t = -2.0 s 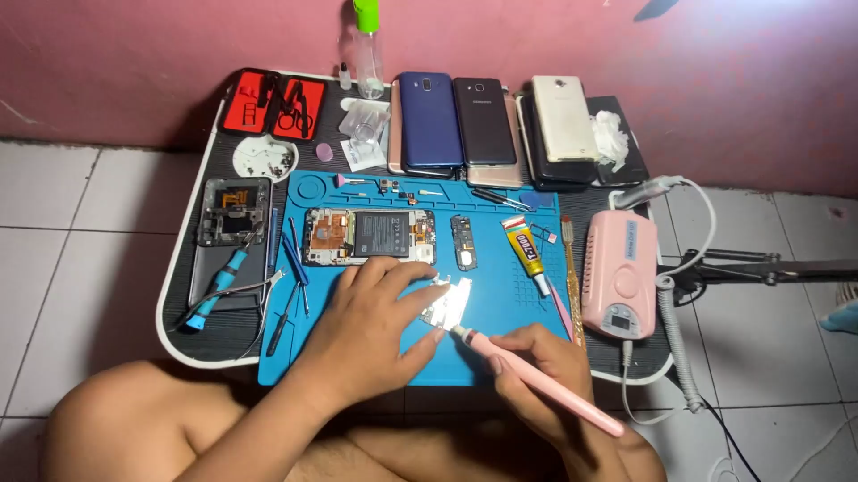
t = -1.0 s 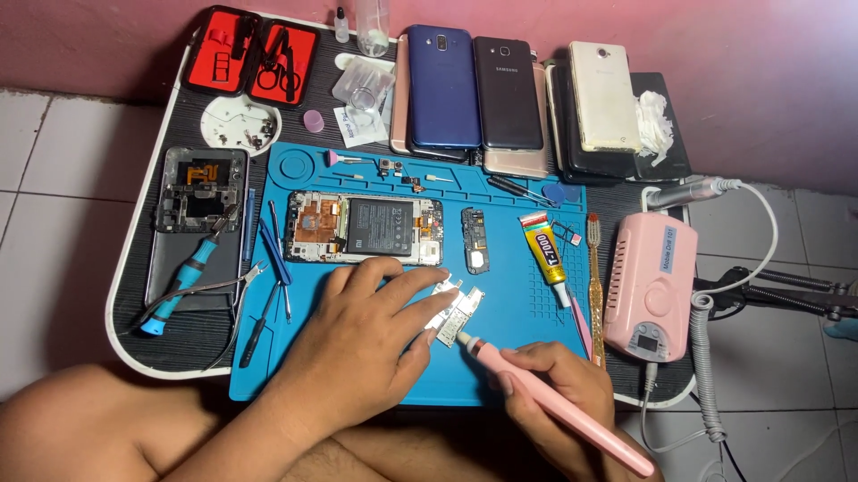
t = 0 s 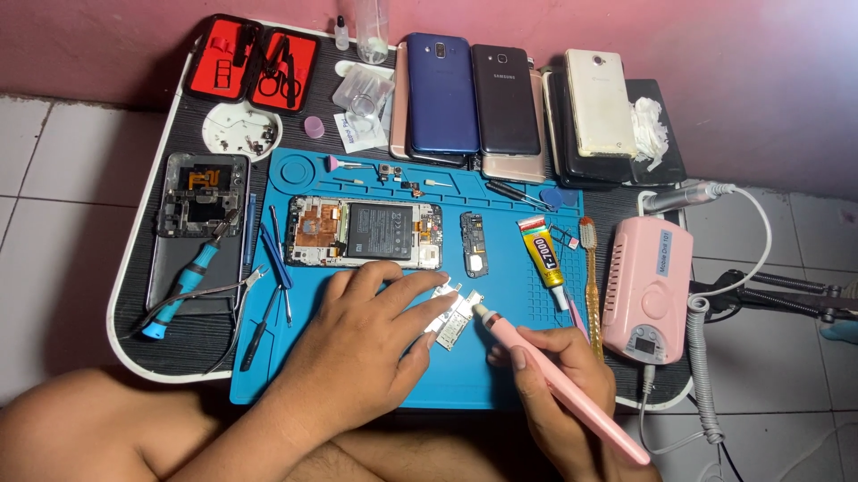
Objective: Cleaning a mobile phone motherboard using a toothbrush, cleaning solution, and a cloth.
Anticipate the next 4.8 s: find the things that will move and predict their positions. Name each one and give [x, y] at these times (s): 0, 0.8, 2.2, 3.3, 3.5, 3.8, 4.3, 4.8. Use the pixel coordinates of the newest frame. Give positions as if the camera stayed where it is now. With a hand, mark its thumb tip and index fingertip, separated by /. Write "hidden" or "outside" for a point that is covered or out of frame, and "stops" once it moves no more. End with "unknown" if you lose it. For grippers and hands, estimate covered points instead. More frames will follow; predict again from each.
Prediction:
pink rotary polishing pen: [559, 383] [559, 377] [537, 364] [539, 359] [542, 359] [547, 364] stops
small white polishing bit: [477, 309] [474, 304] [456, 294] [451, 298] [452, 300] [451, 311] [450, 314] [453, 317]
left hand: [427, 337]/[453, 298] [430, 336]/[437, 258] stops
right hand: [519, 351]/[519, 337] [518, 345]/[515, 334] [494, 343]/[495, 312] [494, 341]/[493, 313] [499, 337]/[494, 314] [503, 339]/[495, 323] [505, 342]/[495, 330] [507, 346]/[496, 336]

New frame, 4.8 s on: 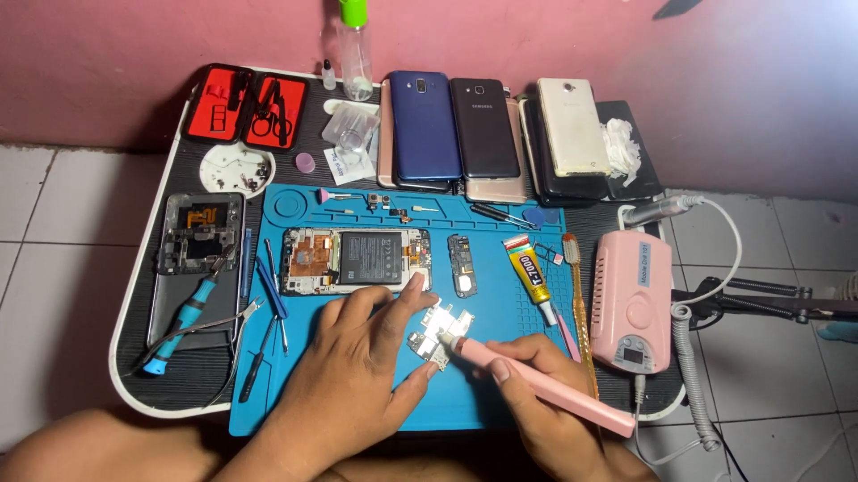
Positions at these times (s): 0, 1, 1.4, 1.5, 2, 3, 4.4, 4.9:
pink rotary polishing pen: [542, 386] [554, 385] [552, 387] [551, 385] [549, 386] [591, 428] [410, 435] [401, 407]
orange toothbrush: [579, 308] [579, 308] [579, 308] [579, 308] [579, 308] [579, 308] [566, 311] [497, 378]
small white polishing bit: [445, 339] [453, 342] [449, 354] [449, 344] [447, 351] [496, 322] [436, 382] [436, 353]
left hand: [433, 366]/[420, 281] [433, 368]/[419, 281] [433, 368]/[421, 281] [434, 367]/[420, 281] [434, 368]/[422, 281] [474, 427]/[458, 320] [428, 432]/[441, 375] [429, 385]/[449, 338]
right hand: [498, 364]/[488, 354] [508, 360]/[496, 357] [503, 364]/[493, 368] [502, 360]/[494, 359] [500, 363]/[493, 364] [588, 442]/[573, 377] [575, 291]/[569, 293] [522, 392]/[505, 393]

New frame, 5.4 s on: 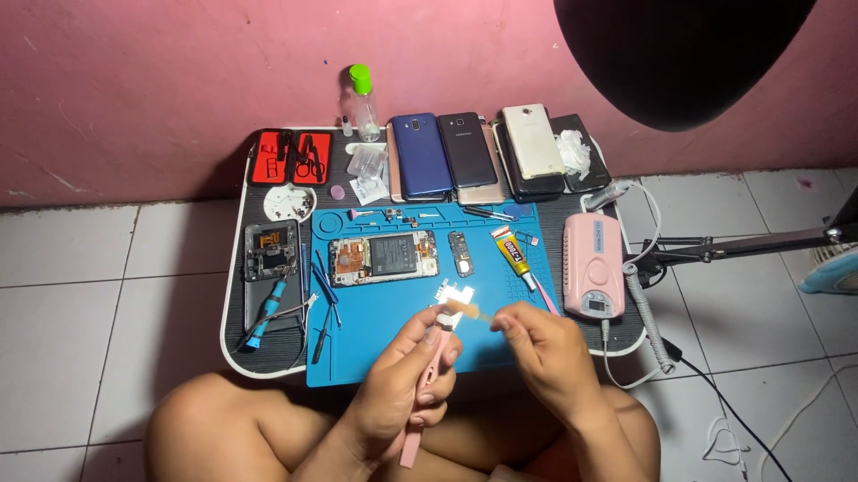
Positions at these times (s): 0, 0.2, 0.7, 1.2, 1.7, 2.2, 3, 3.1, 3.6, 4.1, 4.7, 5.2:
pink rotary polishing pen: [425, 388] [422, 390] [426, 347] [430, 357] [420, 367] [420, 363] [423, 367] [417, 365] [379, 361] [368, 346] [400, 310] [464, 301]
orange toothbrush: [488, 320] [477, 329] [549, 273] [550, 254] [545, 293] stops
small translucent pink cap: [337, 191] [337, 191] [337, 191] [337, 191] [337, 191] [337, 191] [337, 191] [337, 191] [337, 191] [337, 191] [337, 191] [366, 227]
small white polishing bit: [442, 311] [442, 312] [439, 315] [451, 313] hidden hidden hidden hidden hidden hidden [419, 211] [419, 211]
left hand: [439, 330]/[459, 310] [443, 332]/[453, 321] [433, 340]/[445, 309] [444, 361]/[448, 320] [437, 359]/[449, 373] [437, 352]/[441, 377] [425, 358]/[452, 364] [418, 358]/[445, 363] [381, 347]/[412, 349] [381, 342]/[390, 335] [393, 293]/[399, 297] [332, 195]/[350, 183]
right hand: [504, 318]/[494, 333] [489, 327]/[484, 340] [552, 302]/[559, 264] [544, 271]/[551, 285] [432, 320]/[448, 357] [436, 307]/[480, 339] [473, 255]/[491, 282] [462, 246]/[476, 265] [431, 201]/[424, 196] [434, 206]/[420, 193] [402, 328]/[397, 285] [480, 318]/[465, 293]

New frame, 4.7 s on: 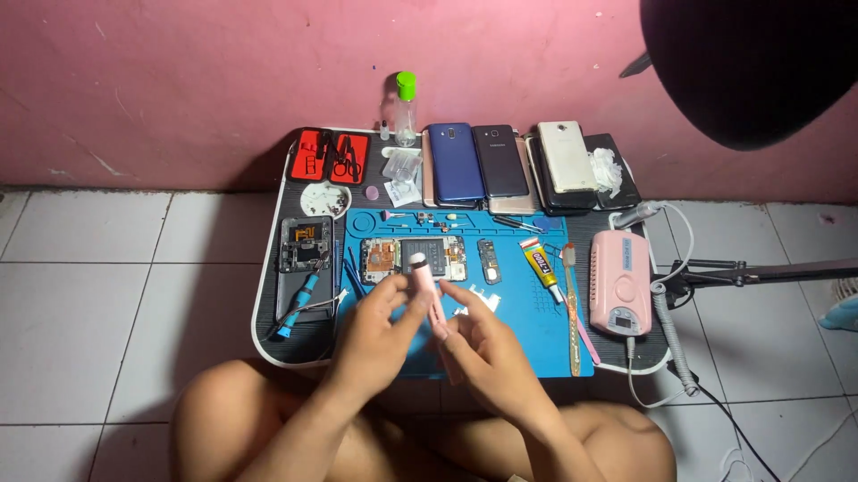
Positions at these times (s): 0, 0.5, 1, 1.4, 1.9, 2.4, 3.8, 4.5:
pink rotary polishing pen: [434, 311] [497, 307] [471, 303] [457, 343] [395, 164] [359, 172] [379, 172] [364, 190]
orange toothbrush: [572, 311] [572, 311] [572, 311] [572, 311] [572, 311] [572, 311] [579, 299] [571, 371]
small translucent pink cap: [373, 193] [402, 228] [441, 274] [438, 205] [435, 128] [383, 157] stops
left hand: [428, 294]/[432, 298] [369, 196]/[385, 186] [440, 268]/[454, 260] [435, 331]/[438, 323] [381, 204]/[376, 182] [394, 172]/[389, 151] [380, 185]/[377, 175] [336, 446]/[326, 420]
right hand: [437, 327]/[431, 286] [512, 324]/[496, 299] [489, 320]/[474, 299] [489, 359]/[477, 338] [560, 348]/[573, 311] [599, 379]/[605, 354] [564, 340]/[583, 329] [556, 416]/[565, 380]

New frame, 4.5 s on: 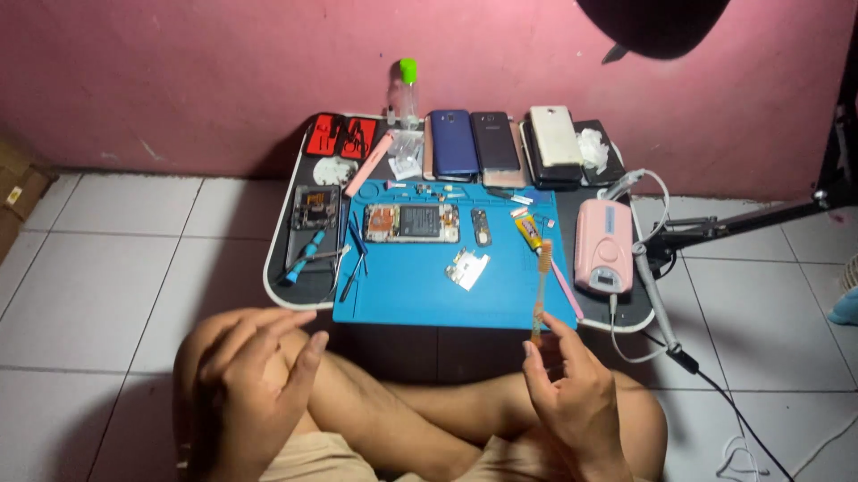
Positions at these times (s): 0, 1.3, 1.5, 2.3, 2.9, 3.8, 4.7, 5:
orange toothbrush: [540, 295] [543, 296] [511, 270] [456, 284] [451, 248] [524, 211] [508, 214] [480, 232]
clear spray bottle with green cap: [408, 94] [460, 216] [473, 247] [431, 280] [425, 255] [419, 87] [411, 87] [411, 87]
right hand: [532, 348]/[541, 317] [523, 357]/[515, 339] [504, 329]/[488, 293] [461, 337]/[446, 306] [459, 295]/[444, 268] [512, 252]/[515, 227] [478, 265]/[489, 262] [459, 290]/[485, 255]

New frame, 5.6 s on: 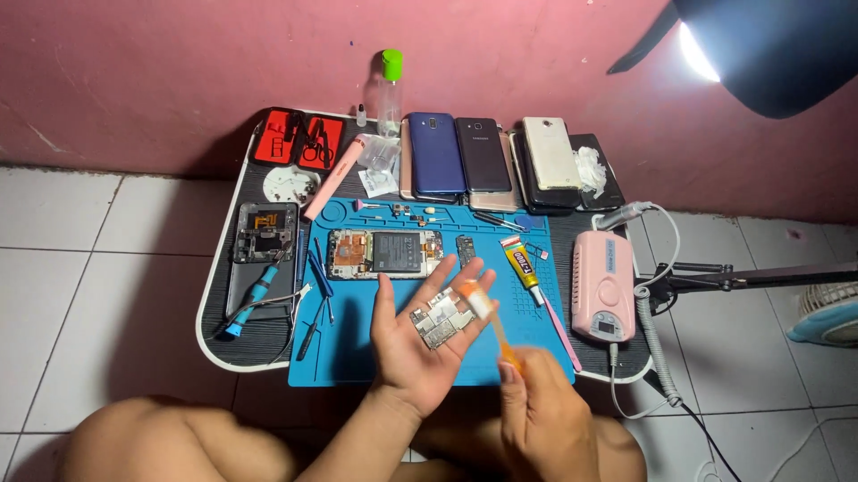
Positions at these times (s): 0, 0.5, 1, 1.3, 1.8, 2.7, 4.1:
orange toothbrush: [497, 332] [494, 352] [482, 361] [484, 358] [465, 345] [464, 348] [492, 322]
left hand: [383, 274]/[457, 257] [402, 270]/[474, 263] [396, 266]/[480, 263] [388, 269]/[478, 263] [383, 272]/[474, 263] [375, 269]/[479, 258] [382, 267]/[469, 254]
right hand: [498, 368]/[502, 357] [513, 398]/[508, 369] [504, 406]/[499, 378] [498, 406]/[490, 377] [487, 388]/[478, 360] [497, 391]/[487, 361] [509, 372]/[501, 342]

